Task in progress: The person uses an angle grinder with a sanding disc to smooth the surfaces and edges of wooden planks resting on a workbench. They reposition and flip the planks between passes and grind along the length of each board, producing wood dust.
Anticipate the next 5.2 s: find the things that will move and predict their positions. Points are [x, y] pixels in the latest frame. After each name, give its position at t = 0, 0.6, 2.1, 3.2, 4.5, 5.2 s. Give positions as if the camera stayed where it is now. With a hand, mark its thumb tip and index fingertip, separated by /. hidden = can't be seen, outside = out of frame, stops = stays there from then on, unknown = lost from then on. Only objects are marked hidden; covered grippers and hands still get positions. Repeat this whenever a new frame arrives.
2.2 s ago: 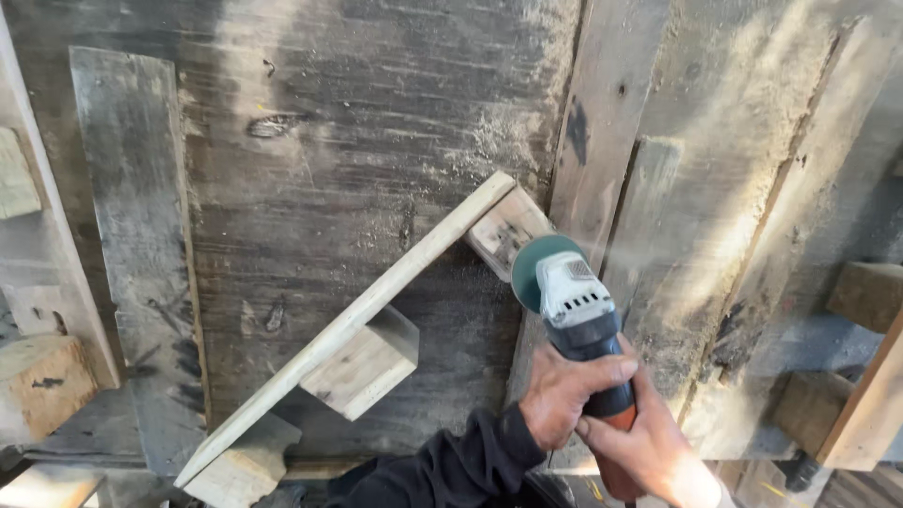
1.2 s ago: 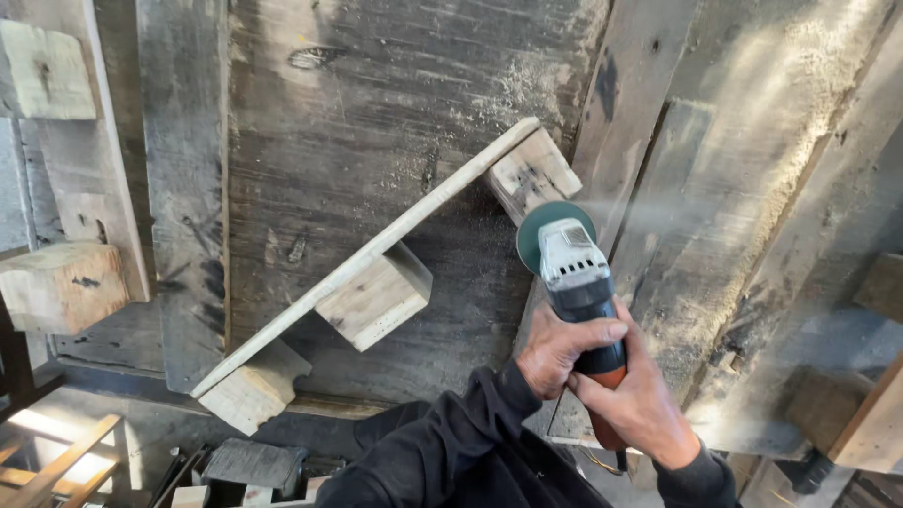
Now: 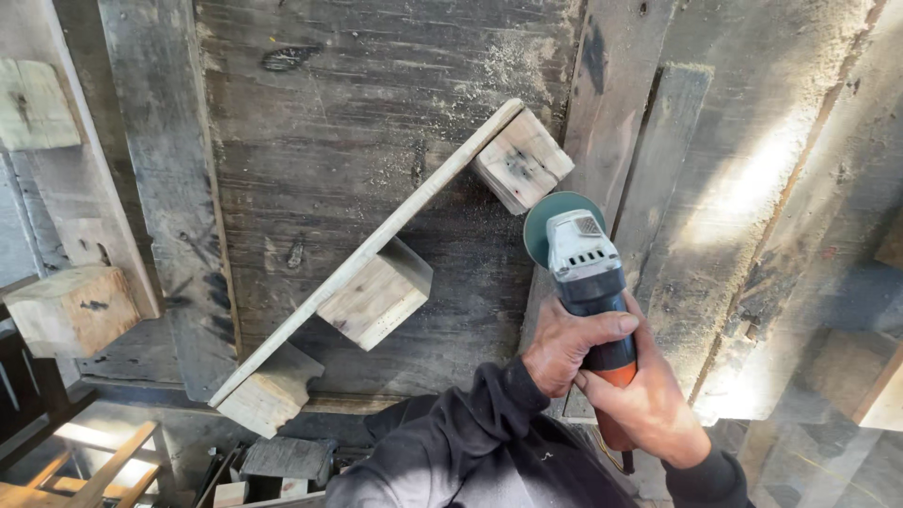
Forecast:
angle grinder with green disc: [593, 301] [600, 280] [584, 269] [528, 240] [551, 240] [570, 291]
left hand: [627, 323]/[622, 295] [640, 302]/[634, 284] [622, 270]/[619, 255] [560, 242]/[563, 222] [581, 256]/[580, 237] [604, 313]/[596, 283]
right hand: [581, 377]/[623, 289] [590, 357]/[618, 292] [575, 333]/[609, 252] [529, 316]/[560, 211] [552, 322]/[584, 225] [565, 368]/[599, 280]

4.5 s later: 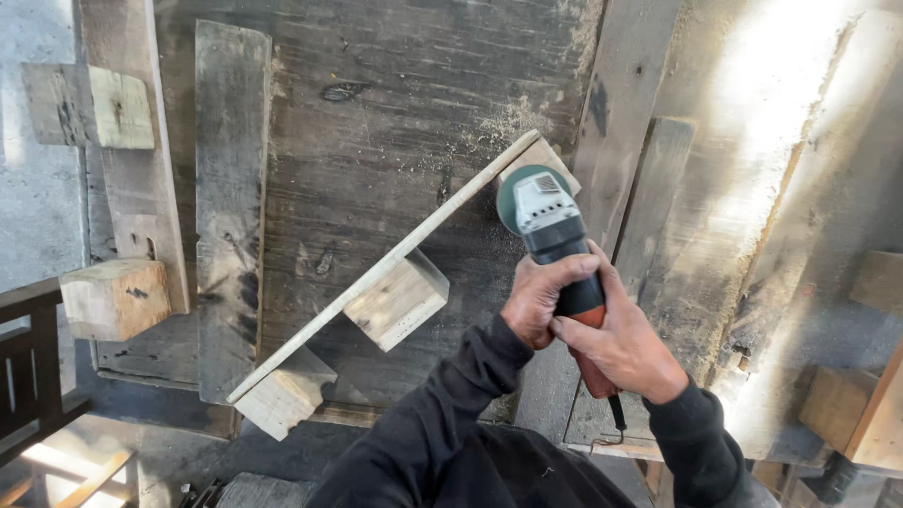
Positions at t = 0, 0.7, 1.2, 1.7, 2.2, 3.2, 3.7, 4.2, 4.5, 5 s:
angle grinder with green disc: [560, 254] [576, 302] [616, 271] [590, 227] [575, 294] [600, 310] [604, 320] [599, 383] [627, 422] [614, 462]
wooden plank with three blocks: [389, 271] [389, 271] [389, 271] [389, 271] [389, 271] [389, 271] [389, 271] [389, 271] [389, 271] [403, 223]
left hand: [587, 266]/[585, 253] [607, 317]/[599, 295] [652, 280]/[647, 271] [622, 231]/[617, 223] [605, 305]/[596, 286] [633, 325]/[627, 307] [639, 342]/[631, 330] [626, 441]/[613, 392] [455, 362]/[406, 314] [451, 173]/[438, 181]
right hand: [560, 325]/[588, 244] [570, 373]/[601, 296] [608, 342]/[634, 283] [591, 298]/[607, 230] [572, 366]/[603, 289] [582, 377]/[622, 302] [585, 379]/[597, 332] [583, 418]/[599, 373] [605, 448]/[620, 404] [585, 484]/[582, 455]

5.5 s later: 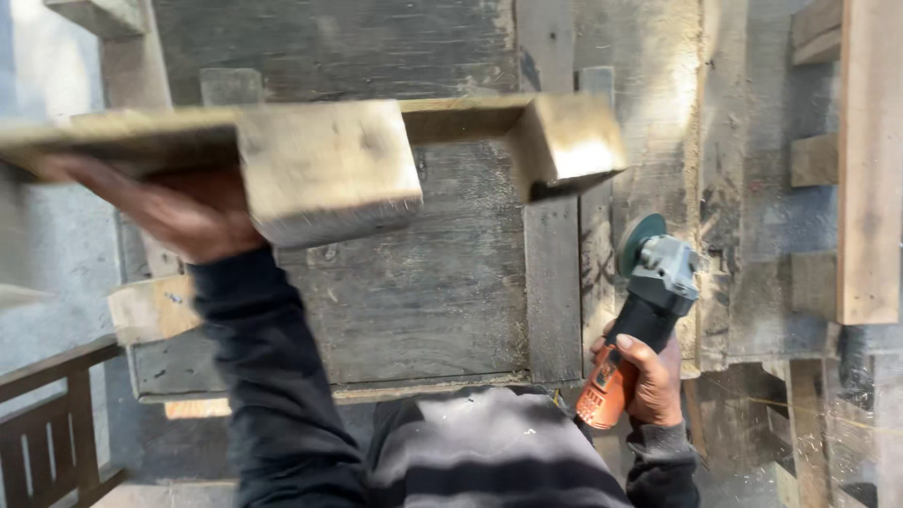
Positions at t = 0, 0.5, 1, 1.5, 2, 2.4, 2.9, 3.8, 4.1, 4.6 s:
angle grinder with green disc: [645, 317] [647, 274] [609, 256] [621, 301] [614, 327] [568, 307] [483, 318] [467, 292] [428, 302] [378, 387]
wooden plank with three blocks: [317, 141] [383, 212] [375, 207] [379, 214] [391, 231] [380, 225] stops
left hand: [56, 196]/[85, 98] [256, 248]/[285, 220] [276, 248]/[326, 254] [446, 230]/[368, 162] [438, 265]/[387, 199] [434, 301]/[388, 271] [509, 328]/[514, 316] [486, 297]/[492, 290] [444, 303]/[453, 295] [386, 388]/[389, 371]
right hand: [624, 339]/[614, 326] [640, 307]/[630, 296] [608, 288]/[599, 264] [609, 323]/[608, 297] [598, 357]/[603, 325] [550, 340]/[560, 296] [491, 363]/[490, 304] [473, 351]/[481, 277] [449, 353]/[449, 281] [419, 428]/[398, 357]

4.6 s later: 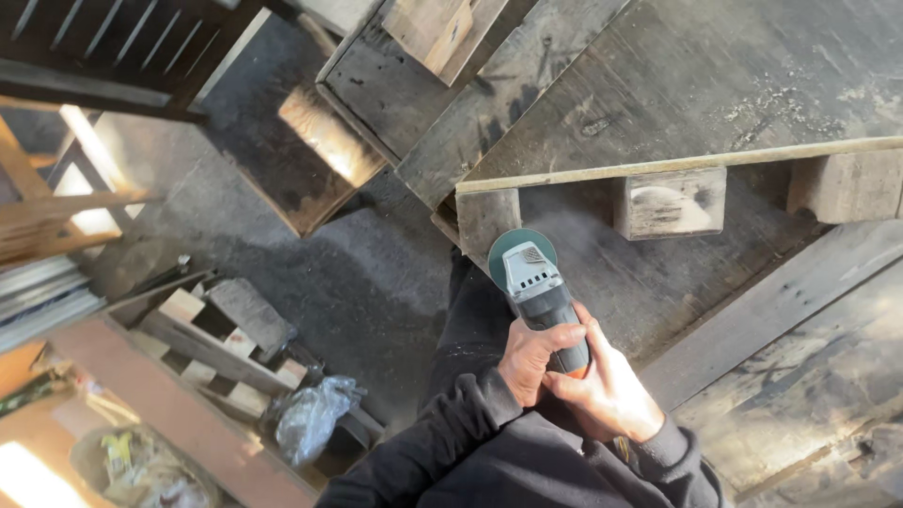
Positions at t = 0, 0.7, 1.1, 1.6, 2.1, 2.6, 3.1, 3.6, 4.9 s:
angle grinder with green disc: [546, 310] [518, 290] [534, 287] [562, 295] [583, 296] [576, 271] [575, 275] [580, 286] [534, 330]
left hand: [575, 327]/[578, 311] [532, 313]/[541, 308] [550, 309]/[559, 303] [597, 305]/[587, 302] [620, 302]/[611, 311] [614, 276]/[601, 279] [613, 276]/[601, 283] [615, 285]/[601, 300] [562, 351]/[559, 336]
right hand: [551, 376]/[569, 299] [497, 354]/[544, 295] [518, 352]/[557, 290] [568, 345]/[557, 303] [594, 331]/[579, 293] [583, 308]/[570, 278] [584, 305]/[562, 274] [587, 318]/[560, 304] [517, 391]/[549, 322]

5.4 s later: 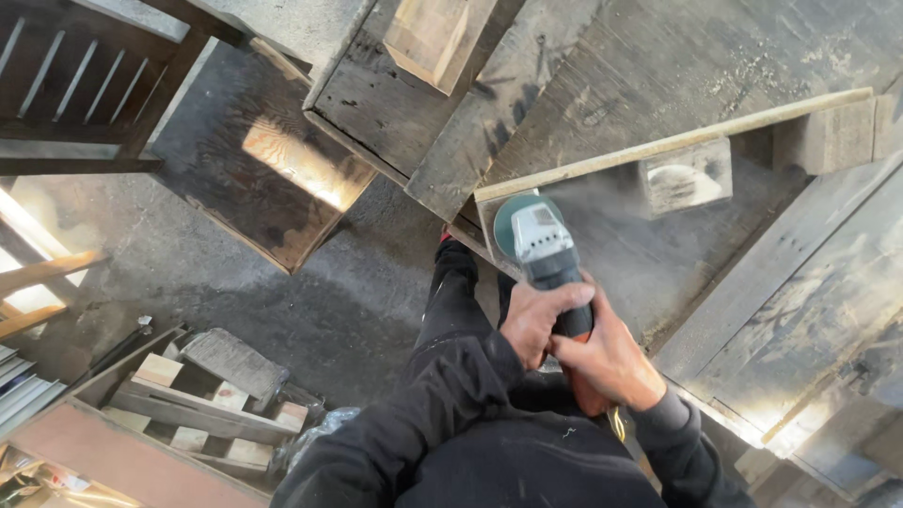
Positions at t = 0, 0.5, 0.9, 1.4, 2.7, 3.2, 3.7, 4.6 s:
angle grinder with green disc: [555, 279] [527, 301] [526, 292] [548, 276] [554, 322] [560, 320] [582, 325] [575, 318]
left hand: [583, 292]/[582, 280] [558, 313]/[556, 301] [554, 300]/[555, 289] [575, 296]/[576, 287] [583, 336]/[580, 320] [588, 337]/[583, 316] [614, 341]/[603, 317] [607, 323]/[600, 305]
right hand: [550, 341]/[574, 266] [527, 365]/[545, 285] [530, 353]/[544, 275] [544, 346]/[573, 276] [565, 384]/[578, 304] [563, 375]/[579, 300] [579, 378]/[600, 305] [571, 373]/[599, 299]

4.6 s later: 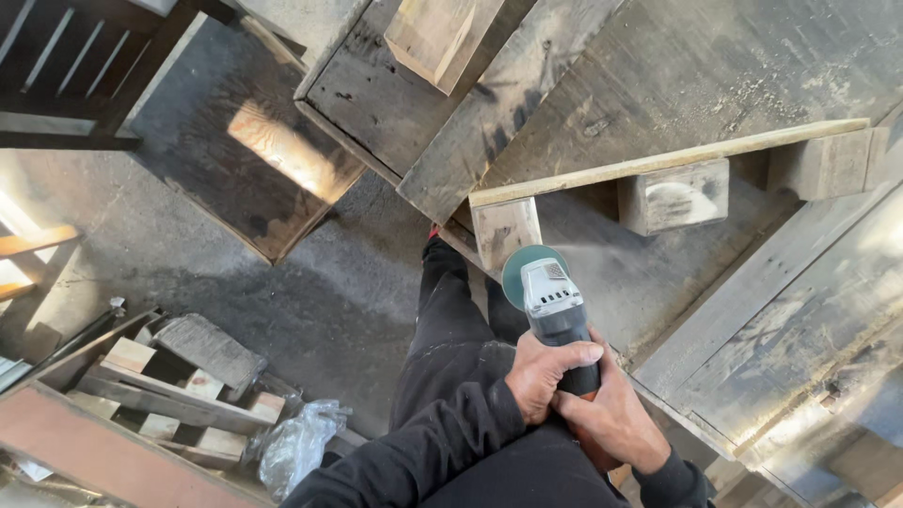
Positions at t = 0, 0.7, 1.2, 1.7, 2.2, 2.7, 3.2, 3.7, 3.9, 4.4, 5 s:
angle grinder with green disc: [562, 333] [559, 309] [546, 309] [530, 327] [521, 306] [558, 348] [528, 295] [535, 335] [543, 322] [572, 330] [547, 300]
left hand: [593, 343]/[587, 322] [591, 320]/[589, 304] [577, 330]/[573, 313] [559, 336]/[556, 316] [551, 319]/[549, 304] [586, 367]/[580, 342] [557, 309]/[555, 294] [564, 345]/[563, 329] [568, 341]/[573, 327] [602, 346]/[596, 329] [579, 313]/[577, 292]
right hand: [554, 389]/[586, 314] [555, 371]/[580, 297] [548, 383]/[573, 306] [532, 387]/[549, 301] [527, 375]/[547, 289] [558, 411]/[579, 325] [534, 363]/[549, 281] [540, 397]/[555, 315] [551, 388]/[560, 316] [566, 389]/[593, 313] [556, 359]/[581, 274]

